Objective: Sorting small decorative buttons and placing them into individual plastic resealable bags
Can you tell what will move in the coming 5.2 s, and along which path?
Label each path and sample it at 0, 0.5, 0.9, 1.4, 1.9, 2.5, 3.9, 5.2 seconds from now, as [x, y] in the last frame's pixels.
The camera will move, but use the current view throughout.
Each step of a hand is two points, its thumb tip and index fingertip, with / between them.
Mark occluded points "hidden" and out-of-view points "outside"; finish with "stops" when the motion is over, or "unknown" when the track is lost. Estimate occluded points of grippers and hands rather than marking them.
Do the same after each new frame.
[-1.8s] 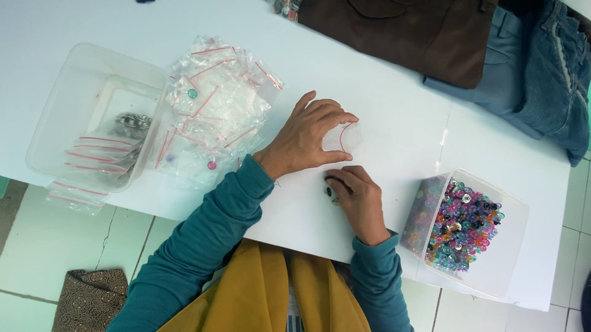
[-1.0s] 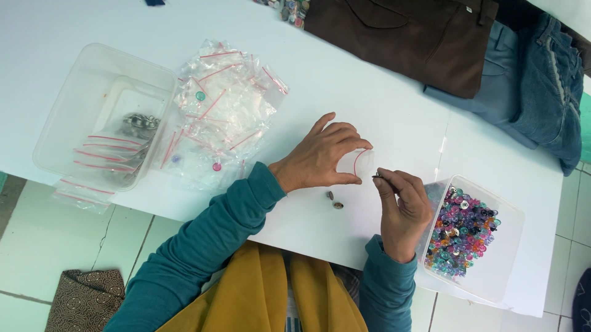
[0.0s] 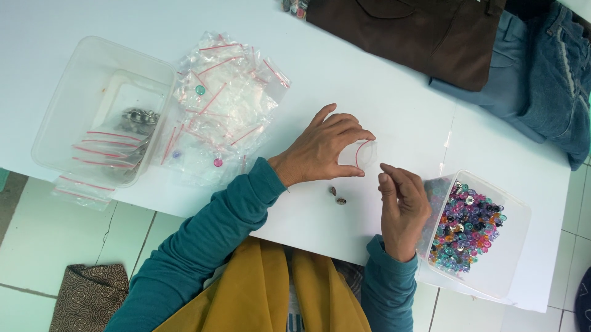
small clear zip bag with red seal: [364, 155] [364, 154] [363, 155] [362, 156] [362, 156] [351, 135] [376, 133] [380, 140]
small dark metal button: [332, 191] [355, 185] [378, 180] [373, 163] hidden hidden hidden hidden
small dark metal button: [341, 201] hidden hidden hidden [370, 169] hidden hidden hidden
left hand: [364, 175]/[370, 137] [362, 175]/[370, 137] [362, 177]/[369, 138] [361, 177]/[369, 139] [361, 178]/[369, 139] [357, 127]/[368, 110] [361, 148]/[365, 128] [369, 149]/[367, 141]
right hand: [384, 174]/[386, 166] [299, 220]/[296, 212] [378, 182]/[382, 171] [376, 167]/[380, 154] [378, 165]/[380, 152] [380, 142]/[385, 129] [365, 136]/[373, 128] [367, 140]/[366, 138]

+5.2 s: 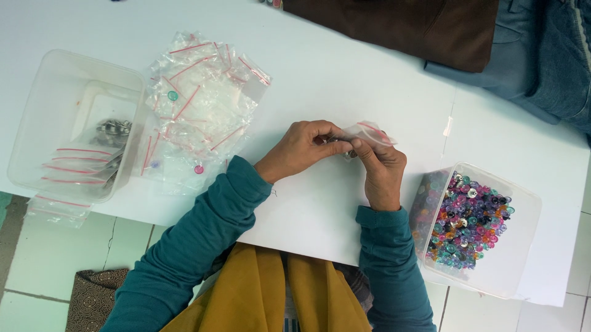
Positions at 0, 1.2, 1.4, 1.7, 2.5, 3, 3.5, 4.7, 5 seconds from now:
small clear zip bag with red seal: [364, 139] [350, 132] [353, 131] [351, 134] [354, 143] [353, 146] [355, 142] [349, 144] [349, 146]
left hand: [352, 150]/[351, 140] [341, 128]/[342, 130] [346, 147]/[346, 139] [350, 151]/[346, 149] [353, 158]/[345, 162] [352, 163]/[347, 164] [348, 142]/[345, 140] stops
right hand: [350, 139]/[349, 138] [352, 140]/[353, 145] [355, 140]/[354, 150] [353, 138]/[354, 144] [344, 143]/[346, 146] [348, 142]/[351, 140] [351, 141]/[353, 144] [357, 141]/[360, 141] [360, 142]/[362, 142]

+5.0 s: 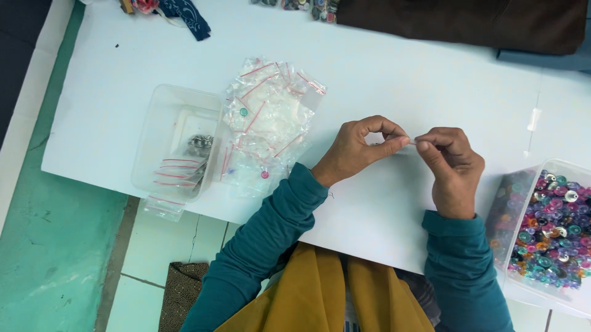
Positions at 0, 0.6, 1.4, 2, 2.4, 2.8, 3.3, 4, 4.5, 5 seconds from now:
small clear zip bag with red seal: [406, 144] [402, 140] [403, 142] [383, 145] [280, 161] [176, 135] [179, 152] [186, 153] stops
left hand: [404, 142]/[405, 138] [390, 129]/[391, 125] [395, 129]/[395, 124] [373, 126]/[372, 118] [198, 172]/[199, 156] [176, 182]/[178, 159] [171, 183]/[176, 165] [291, 207]/[302, 194] [513, 222]/[517, 232] [534, 214]/[538, 195]
right hand: [420, 141]/[422, 140] [434, 133]/[434, 137] [377, 149]/[381, 148] [361, 150]/[361, 153] [263, 176]/[264, 171] [167, 146]/[161, 139] [178, 156]/[175, 149] [333, 221]/[324, 201] outside [586, 245]/outside

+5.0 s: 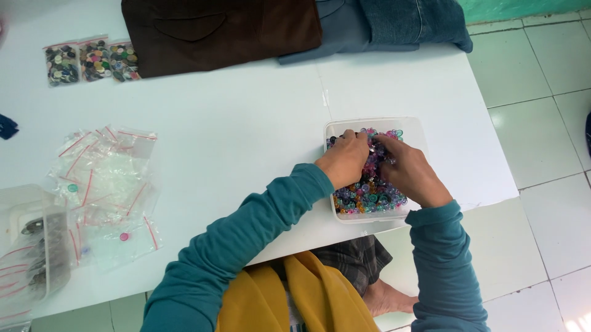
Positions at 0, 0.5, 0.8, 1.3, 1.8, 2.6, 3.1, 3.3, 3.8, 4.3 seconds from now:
small dark metal button: hidden hidden hidden hidden hidden hidden hidden hidden [297, 164] [222, 165]
small dark metal button: hidden hidden hidden hidden hidden hidden hidden hidden [319, 183] [238, 163]
left hand: [358, 159]/[355, 145] [355, 162]/[344, 149] [363, 186]/[362, 137] [353, 172]/[379, 143] [381, 152]/[389, 154] [340, 152]/[340, 156] [335, 151]/[337, 156] [342, 156]/[343, 158] [293, 166]/[294, 161] [219, 169]/[215, 165]
right hand: [383, 166]/[375, 135] [396, 177]/[387, 142] [387, 166]/[380, 136] [396, 167]/[383, 132] [400, 169]/[388, 140] [371, 163]/[363, 154] [368, 162]/[366, 156] [370, 154]/[370, 155] [321, 177]/[323, 175] [240, 159]/[240, 160]

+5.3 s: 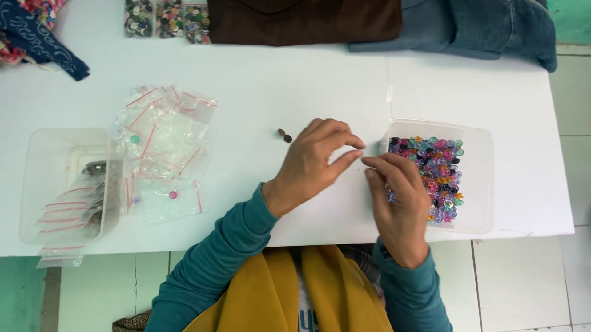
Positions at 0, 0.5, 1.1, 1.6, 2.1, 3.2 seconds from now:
small dark metal button: hidden hidden hidden [432, 175] [323, 167] [287, 148]
left hand: [358, 153]/[361, 147] [409, 168]/[406, 173] [410, 168]/[408, 172] [410, 182]/[407, 177] [278, 159]/[273, 159] [278, 149]/[273, 140]
right hand: [371, 169]/[365, 160] [424, 182]/[425, 175] [430, 186]/[428, 179] [436, 181]/[439, 177] [326, 169]/[329, 162] [297, 152]/[294, 138]

